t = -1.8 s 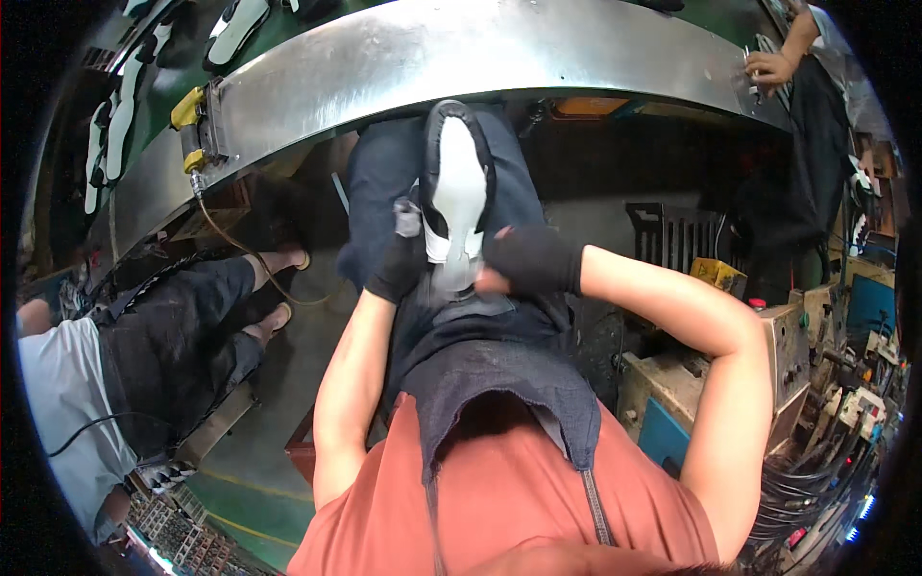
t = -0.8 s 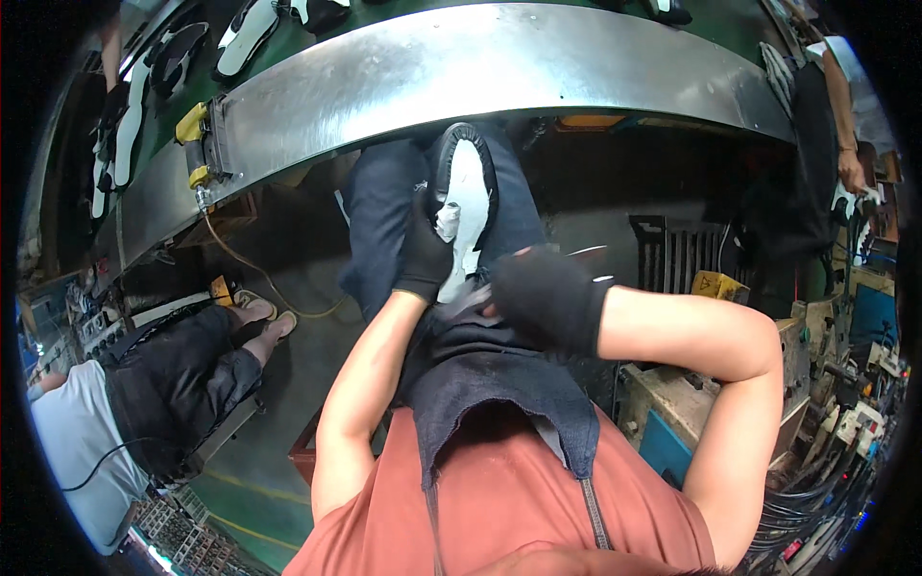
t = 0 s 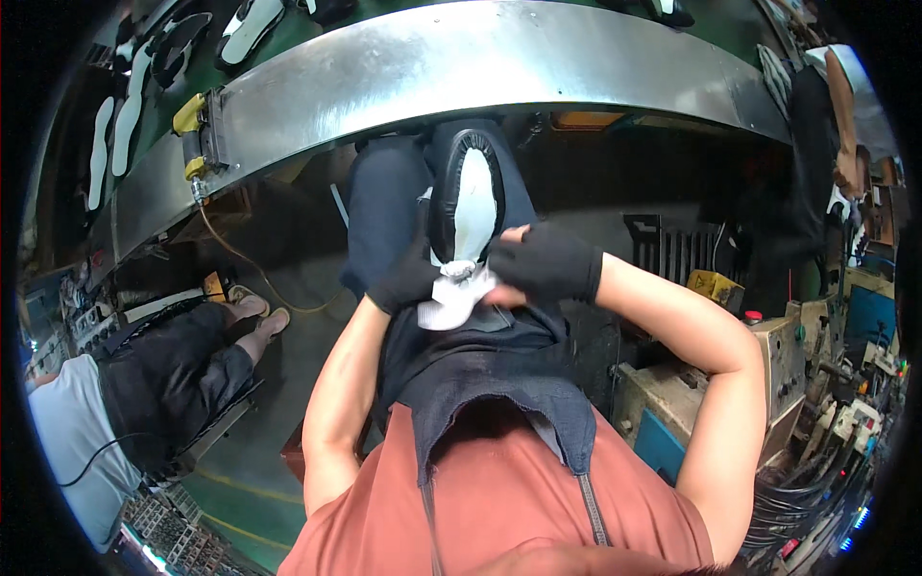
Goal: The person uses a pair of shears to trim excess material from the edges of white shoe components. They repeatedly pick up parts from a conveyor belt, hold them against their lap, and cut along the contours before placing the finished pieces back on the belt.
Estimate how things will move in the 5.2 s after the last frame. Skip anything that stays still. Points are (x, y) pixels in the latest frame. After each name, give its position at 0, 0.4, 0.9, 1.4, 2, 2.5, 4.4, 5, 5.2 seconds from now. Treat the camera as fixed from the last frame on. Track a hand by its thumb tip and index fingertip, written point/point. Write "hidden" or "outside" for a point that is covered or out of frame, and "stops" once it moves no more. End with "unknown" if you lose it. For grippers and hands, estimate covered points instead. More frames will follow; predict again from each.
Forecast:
metal shears: (475, 284) (532, 272) (518, 220) (519, 217) (468, 251) (486, 229) hidden hidden (468, 227)
black and white shoe: (470, 213) (465, 178) outside stops
black and white shoe: hidden outside outside (387, 62) (437, 219) (430, 216) (459, 307) (436, 242) (448, 249)
left hand: (469, 271)/(441, 199) (480, 205)/(424, 135) outside (327, 97)/(326, 76) (423, 145)/(452, 158) (424, 168)/(451, 164) (405, 288)/(435, 246) (403, 224)/(427, 209) (423, 215)/(402, 190)
right hand: (490, 298)/(508, 268) (536, 281)/(522, 300) (518, 221)/(514, 257) (524, 223)/(514, 255) (490, 244)/(464, 274) (497, 240)/(473, 249) (500, 374)/(493, 341) (489, 289)/(465, 278) (472, 214)/(479, 255)

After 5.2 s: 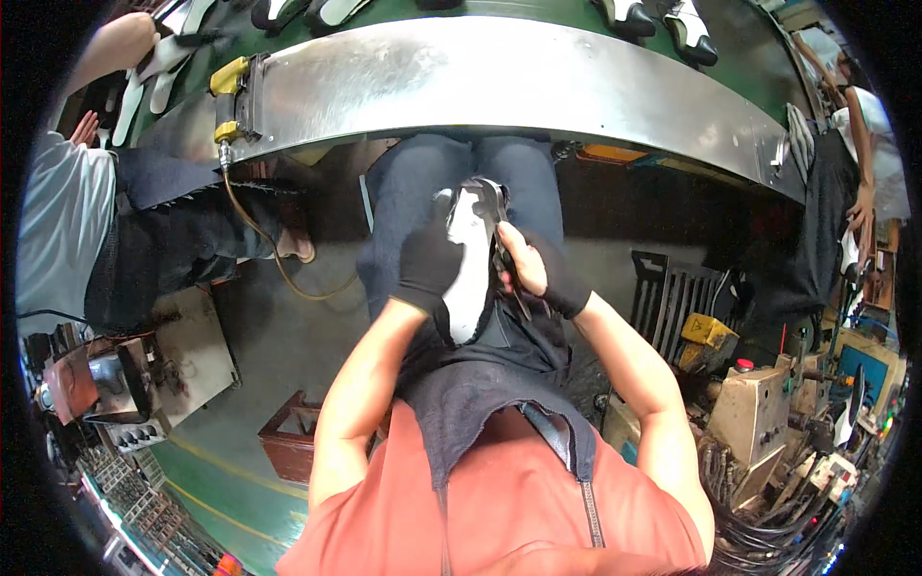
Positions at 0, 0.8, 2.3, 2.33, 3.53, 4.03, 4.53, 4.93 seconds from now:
metal shears: (498, 242) (482, 267) (473, 302) (480, 291) (513, 286) (503, 271) (473, 315) (516, 257)
black and white shoe: (473, 259) (477, 256) (486, 252) (485, 252) (506, 231) (499, 219) (484, 214) (497, 228)
left hand: (454, 222)/(436, 194) (465, 279)/(453, 238) (478, 311)/(478, 283) (476, 316)/(477, 290) (488, 293)/(458, 243) (476, 281)/(459, 241) (475, 252)/(441, 213) (458, 214)/(480, 222)
right hand: (506, 230)/(504, 270) (493, 284)/(500, 298) (483, 321)/(506, 314) (490, 319)/(514, 312) (534, 302)/(547, 306) (516, 286)/(539, 279) (498, 325)/(512, 311) (529, 261)/(524, 287)

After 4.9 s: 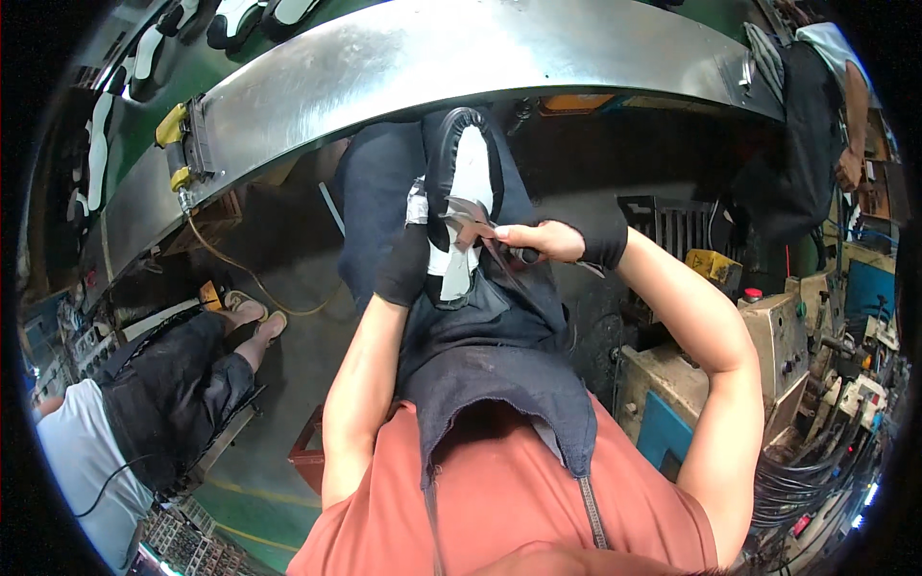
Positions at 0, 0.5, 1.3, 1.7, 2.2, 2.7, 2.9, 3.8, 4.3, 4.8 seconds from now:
metal shears: (483, 230) (476, 282) (516, 209) (491, 231) (488, 198) (528, 214) (511, 238) (463, 228) (468, 235) (460, 219)
black and white shoe: (462, 204) (464, 200) (450, 212) outside outside stops
black and white shoe: (238, 22) (238, 22) (238, 22) (238, 22) outside (378, 231) (412, 241) (422, 222) (436, 216) (458, 316)
left hand: (417, 200)/(445, 202) (460, 208)/(433, 181) (465, 256)/(413, 184) outside outside (363, 207)/(350, 170) (414, 173)/(418, 165) (398, 163)/(438, 166) (411, 158)/(445, 157) (424, 303)/(415, 250)
right hand: (496, 232)/(500, 259) (511, 295)/(533, 274) (540, 234)/(550, 243) (500, 244)/(497, 275) (491, 209)/(488, 230) (537, 230)/(524, 260) (525, 260)/(514, 294) (476, 229)/(478, 279) (474, 234)/(458, 262) (491, 372)/(468, 347)

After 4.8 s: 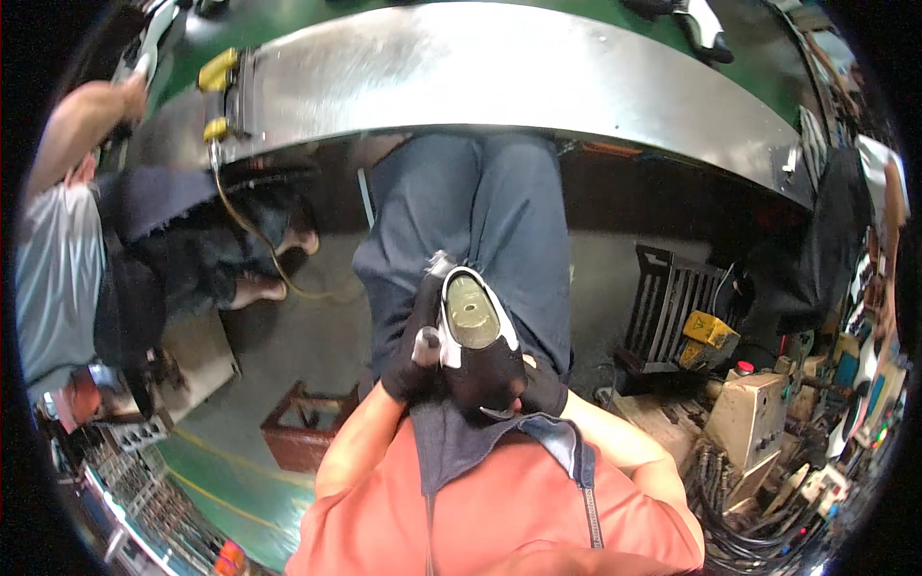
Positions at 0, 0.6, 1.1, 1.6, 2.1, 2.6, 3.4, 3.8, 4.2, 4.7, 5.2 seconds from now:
metal shears: (506, 247) (501, 226) (499, 249) (527, 241) (485, 297) (446, 314) (568, 302) (493, 295) (497, 279) (476, 313) (509, 238)
black and white shoe: (477, 338) (474, 243) (482, 251) (478, 236) (481, 243) (474, 226) (419, 257) (501, 233) (492, 216) (481, 206) (492, 223)
left hand: (454, 324)/(453, 266) (465, 221)/(439, 196) (454, 283)/(454, 241) (481, 218)/(451, 184) (445, 288)/(472, 275) (468, 291)/(477, 276) (432, 241)/(392, 179) (479, 298)/(461, 258) (476, 283)/(461, 245) (470, 250)/(443, 212) (459, 202)/(485, 209)
right hand: (495, 398)/(479, 370) (503, 198)/(496, 250) (512, 257)/(522, 278) (534, 265)/(556, 271) (507, 311)/(523, 316) (490, 324)/(507, 309) (584, 331)/(590, 337) (511, 305)/(531, 303) (514, 294)/(537, 283) (512, 331)/(523, 319) (529, 259)/(550, 256)

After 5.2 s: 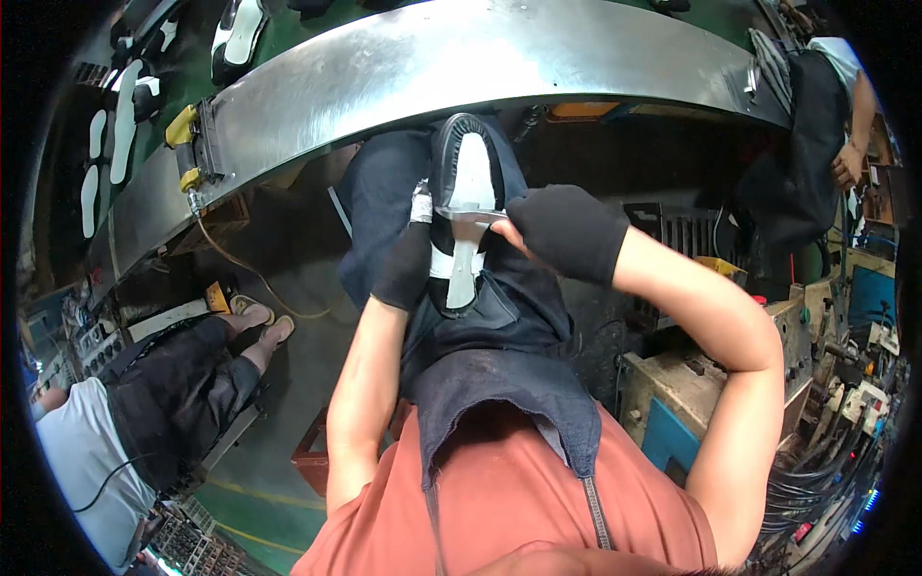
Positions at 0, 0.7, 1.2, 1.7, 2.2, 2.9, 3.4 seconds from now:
metal shears: (475, 216) (514, 244) (458, 266) (534, 260) (514, 201) (521, 217) (473, 255)
black and white shoe: (464, 209) (457, 208) (464, 213) (462, 172) outside stops
black and white shoe: (344, 8) (344, 8) (344, 8) (344, 8) outside (391, 252) (441, 244)
left hand: (423, 194)/(452, 196) (437, 202)/(440, 186) (475, 257)/(431, 193) (481, 172)/(448, 128) outside (347, 219)/(342, 187) (411, 186)/(456, 185)
right hand: (498, 231)/(522, 226) (534, 262)/(558, 262) (488, 262)/(519, 243) (535, 274)/(526, 301) (514, 208)/(508, 233) (531, 233)/(524, 269) (498, 270)/(468, 291)

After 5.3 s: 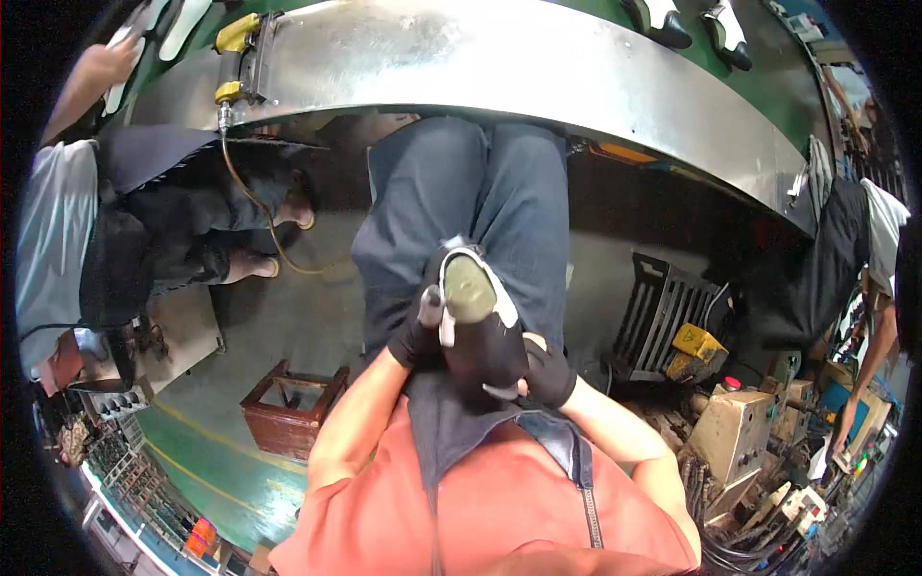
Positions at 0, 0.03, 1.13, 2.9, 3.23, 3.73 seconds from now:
metal shears: hidden hidden (494, 249) (444, 355) (580, 316) (527, 281)
black and white shoe: (478, 320) (481, 311) (482, 229) (496, 221) (481, 261) (514, 224)
left hand: (479, 302)/(455, 243) (478, 293)/(458, 239) (473, 238)/(467, 205) (492, 283)/(470, 246) (445, 317)/(431, 251) (480, 267)/(469, 235)
right hand: (503, 388)/(510, 354) (502, 380)/(508, 346) (501, 264)/(515, 269) (475, 366)/(500, 336) (594, 338)/(608, 336) (546, 300)/(554, 309)

